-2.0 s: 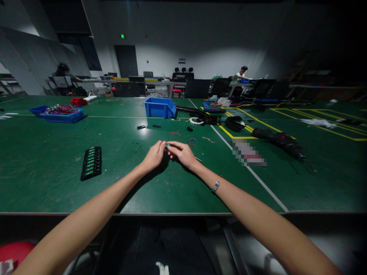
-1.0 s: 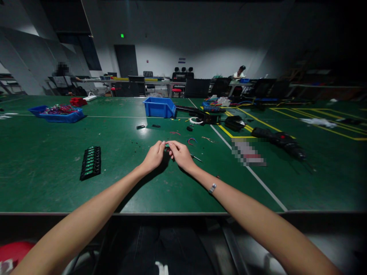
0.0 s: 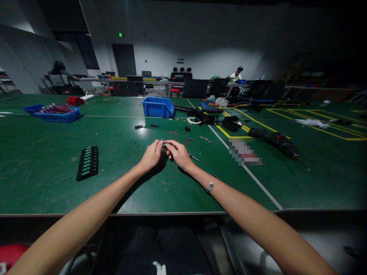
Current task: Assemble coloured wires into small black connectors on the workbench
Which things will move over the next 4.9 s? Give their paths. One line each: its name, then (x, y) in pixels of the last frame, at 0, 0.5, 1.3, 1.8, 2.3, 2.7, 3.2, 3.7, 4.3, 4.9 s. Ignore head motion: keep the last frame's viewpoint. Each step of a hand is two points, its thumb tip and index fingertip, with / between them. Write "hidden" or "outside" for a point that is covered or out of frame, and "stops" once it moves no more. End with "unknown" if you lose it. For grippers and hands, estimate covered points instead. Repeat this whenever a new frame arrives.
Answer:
left hand: (163, 142)/(163, 149) (163, 142)/(163, 149) (166, 146)/(163, 146) (166, 145)/(163, 146) (167, 146)/(163, 145) (167, 150)/(169, 141) (166, 148)/(168, 141) (165, 150)/(169, 144) (164, 149)/(168, 142) (167, 150)/(170, 144)
right hand: (166, 145)/(163, 143) (166, 146)/(162, 143) (167, 146)/(162, 142) (167, 145)/(164, 141) (169, 144)/(169, 144) (169, 144)/(169, 145) stops

